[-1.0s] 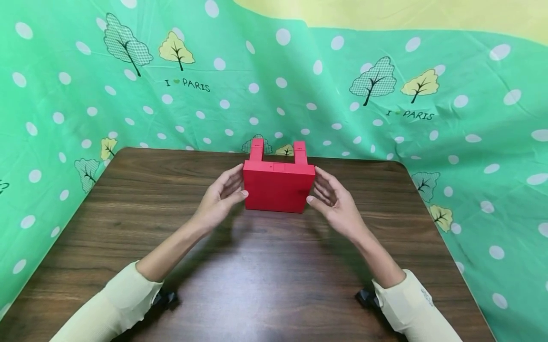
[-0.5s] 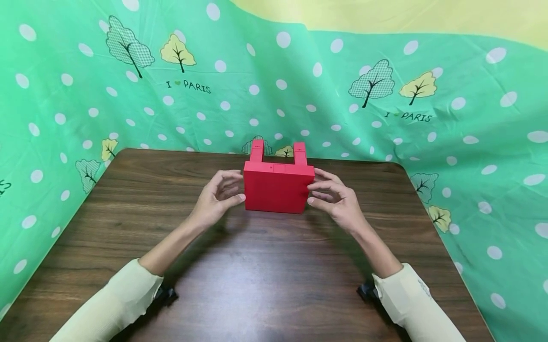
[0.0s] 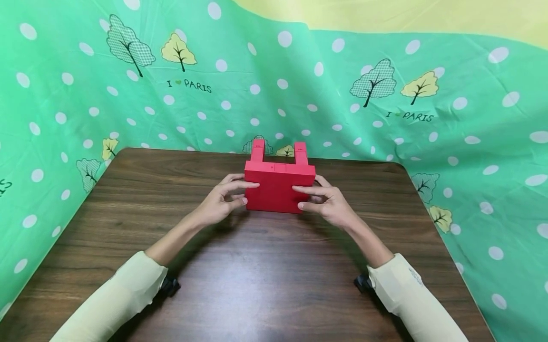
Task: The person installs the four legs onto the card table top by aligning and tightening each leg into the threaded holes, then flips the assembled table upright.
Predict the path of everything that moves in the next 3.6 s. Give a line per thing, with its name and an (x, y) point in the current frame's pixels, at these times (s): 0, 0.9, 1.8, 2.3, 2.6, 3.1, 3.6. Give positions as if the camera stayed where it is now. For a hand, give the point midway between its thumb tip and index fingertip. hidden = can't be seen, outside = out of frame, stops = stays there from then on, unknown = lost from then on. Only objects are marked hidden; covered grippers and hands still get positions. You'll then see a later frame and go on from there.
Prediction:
left hand: (259, 193) (264, 188) (267, 176) (269, 172) (270, 168) (270, 164) (271, 163)
right hand: (306, 195) (310, 185) (317, 172) (318, 168) (318, 164) stops

